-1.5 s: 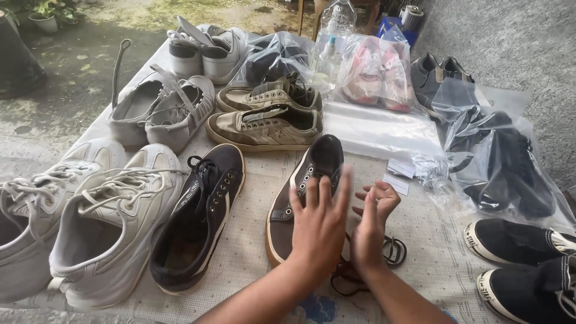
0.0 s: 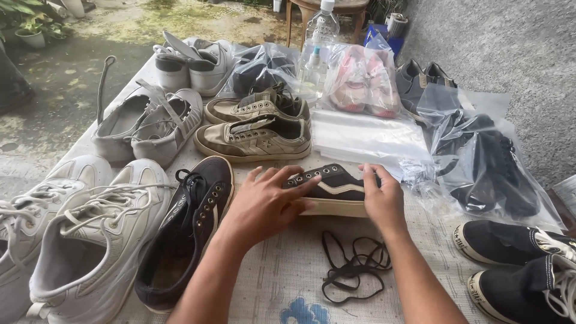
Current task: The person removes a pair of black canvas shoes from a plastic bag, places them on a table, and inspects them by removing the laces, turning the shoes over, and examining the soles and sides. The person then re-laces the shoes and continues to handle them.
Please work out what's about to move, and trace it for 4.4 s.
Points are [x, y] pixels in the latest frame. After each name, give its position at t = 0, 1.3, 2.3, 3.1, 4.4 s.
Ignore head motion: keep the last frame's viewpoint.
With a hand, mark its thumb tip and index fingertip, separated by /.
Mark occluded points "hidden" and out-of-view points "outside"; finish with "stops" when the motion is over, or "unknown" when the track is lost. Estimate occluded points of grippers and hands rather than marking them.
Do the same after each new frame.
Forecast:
unlaced black canvas sneaker with white stripe: [317, 191] [313, 178] [313, 182] [317, 180] [321, 182]
left hand: [309, 206]/[316, 181] [296, 173]/[279, 154] [306, 186]/[297, 157] [324, 191]/[322, 161] [314, 179]/[270, 142]
right hand: [366, 169]/[357, 170] [354, 179]/[346, 158] [384, 176]/[380, 165] [340, 191]/[352, 162] [352, 181]/[379, 150]

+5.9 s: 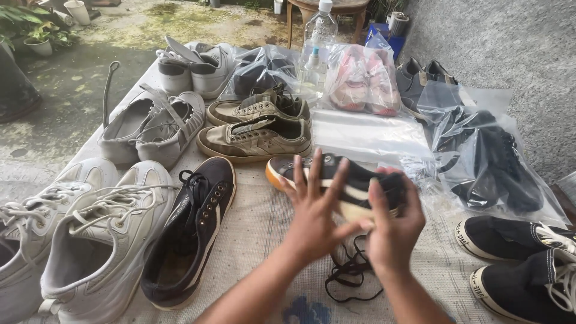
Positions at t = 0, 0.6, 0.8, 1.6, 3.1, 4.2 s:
unlaced black canvas sneaker with white stripe: [337, 187] [331, 198] [332, 204] [323, 202] [314, 197] [316, 220]
left hand: [372, 224]/[342, 163] [338, 216]/[321, 164] [303, 185]/[308, 171] [385, 252]/[356, 176] [324, 185]/[302, 161] [296, 192]/[284, 161]
right hand: [374, 186]/[386, 173] [351, 227]/[349, 176] [376, 203]/[351, 185] [423, 175]/[371, 177] [336, 171]/[336, 155] [309, 185]/[311, 156]

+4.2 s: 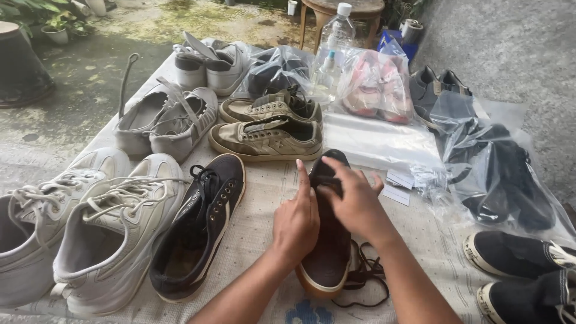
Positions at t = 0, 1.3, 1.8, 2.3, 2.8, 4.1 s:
unlaced black canvas sneaker with white stripe: [327, 223] [328, 207] [331, 206] [328, 212] [330, 208] [335, 213]
left hand: [309, 194]/[298, 162] [378, 215]/[350, 169] [373, 219]/[351, 175] [360, 182]/[361, 158] [328, 169]/[327, 168] [333, 161]/[344, 146]
right hand: [321, 188]/[324, 158] [353, 169]/[358, 153] [350, 170]/[356, 148] [359, 171]/[368, 139] [318, 201]/[340, 156] [344, 190]/[358, 161]

